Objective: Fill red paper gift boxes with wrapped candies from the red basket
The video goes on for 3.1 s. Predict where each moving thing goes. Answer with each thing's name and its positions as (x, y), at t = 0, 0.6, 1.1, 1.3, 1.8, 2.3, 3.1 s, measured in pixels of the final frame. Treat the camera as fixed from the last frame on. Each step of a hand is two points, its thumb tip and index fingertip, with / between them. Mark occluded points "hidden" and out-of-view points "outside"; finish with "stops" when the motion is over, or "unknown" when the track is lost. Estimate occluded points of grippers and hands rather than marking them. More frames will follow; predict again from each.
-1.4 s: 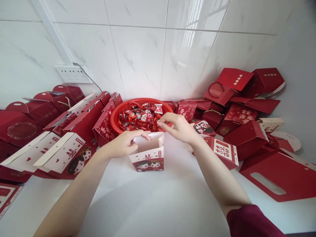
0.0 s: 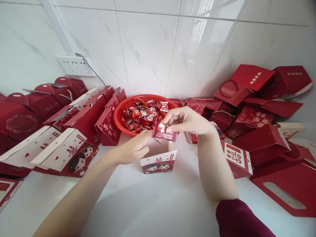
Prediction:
red and white gift box with cartoon couple: (159, 159) (159, 159) (157, 164) (156, 162) (157, 163) (167, 173) (161, 189)
flat dark red candy packet: (165, 133) hidden hidden hidden hidden (165, 177) (165, 177)
candy with white patterned wrapper: hidden hidden (155, 114) (155, 114) (162, 115) (161, 119) (159, 120)
left hand: (148, 147)/(164, 141) (144, 150)/(164, 147) (144, 150)/(164, 151) (143, 151)/(164, 149) (144, 150)/(164, 150) (158, 175)/(178, 175) (154, 206)/(176, 183)
right hand: (167, 131)/(163, 126) (159, 121)/(157, 124) (141, 134)/(142, 132) (143, 136)/(137, 132) (160, 122)/(153, 114) (160, 125)/(154, 122) (161, 117)/(161, 116)

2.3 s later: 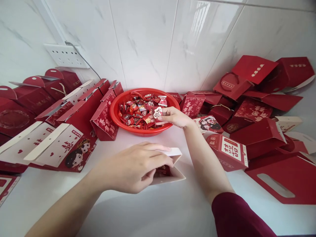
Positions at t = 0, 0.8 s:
red and white gift box with cartoon couple: (164, 168) (158, 183)
left hand: (155, 170)/(175, 170) (150, 199)/(172, 178)
right hand: (158, 120)/(152, 117) (159, 111)/(159, 111)

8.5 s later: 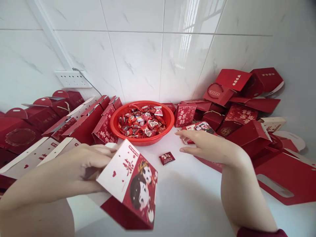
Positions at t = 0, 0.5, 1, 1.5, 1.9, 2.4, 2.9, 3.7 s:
red and white gift box with cartoon couple: (131, 186) (152, 165) (157, 172) (146, 203) (144, 167) (147, 167) (151, 166) (160, 168)
flat dark red candy packet: (167, 158) hidden hidden hidden hidden (167, 155) (176, 136) (165, 149)
left hand: (115, 177)/(113, 166) (143, 160)/(141, 164) (147, 157)/(146, 153) (142, 167)/(147, 161) (136, 164)/(146, 166) (133, 156)/(136, 169) (139, 162)/(145, 173) (139, 171)/(145, 181)
right hand: (182, 148)/(175, 134) (167, 161)/(163, 157) (154, 182)/(145, 144) (154, 178)/(159, 171) (155, 170)/(152, 169) (169, 161)/(162, 159) (174, 145)/(174, 144) (167, 152)/(159, 149)

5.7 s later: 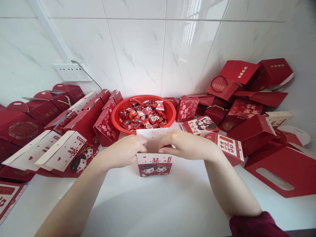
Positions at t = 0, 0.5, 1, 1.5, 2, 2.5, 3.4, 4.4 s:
left hand: (133, 152)/(136, 160) (141, 158)/(139, 166) (133, 161)/(139, 167) stops
right hand: (160, 151)/(162, 157) (149, 130)/(155, 133) unknown

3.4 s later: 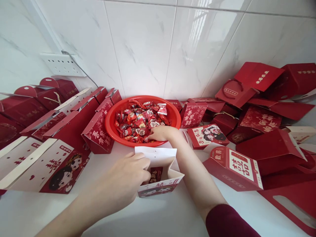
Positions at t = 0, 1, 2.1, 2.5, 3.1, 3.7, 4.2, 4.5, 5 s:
red and white gift box with cartoon couple: (158, 174) hidden (147, 164) stops
right hand: (148, 138)/(151, 138) (180, 158)/(174, 148) (172, 163)/(167, 153) (172, 163)/(167, 153) (174, 161)/(170, 148) (174, 162)/(170, 151) (159, 130)/(162, 133) unknown

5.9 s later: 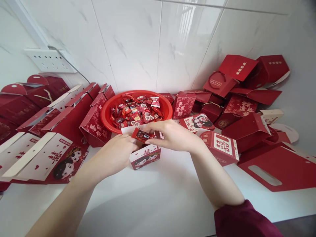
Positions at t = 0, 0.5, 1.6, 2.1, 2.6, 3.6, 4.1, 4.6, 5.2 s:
left hand: (135, 151)/(142, 156) (134, 154)/(132, 162) (134, 152)/(131, 162) (134, 153)/(131, 162) (135, 153)/(132, 162) (135, 153)/(132, 162) (135, 153)/(132, 162) (133, 153)/(130, 162) (138, 153)/(138, 160)
right hand: (147, 141)/(140, 134) (172, 130)/(168, 129) (175, 140)/(169, 132) (174, 138)/(170, 132) (171, 144)/(164, 137) (178, 137)/(175, 133) (178, 137)/(175, 133) (178, 137)/(174, 133) (184, 120)/(177, 117)

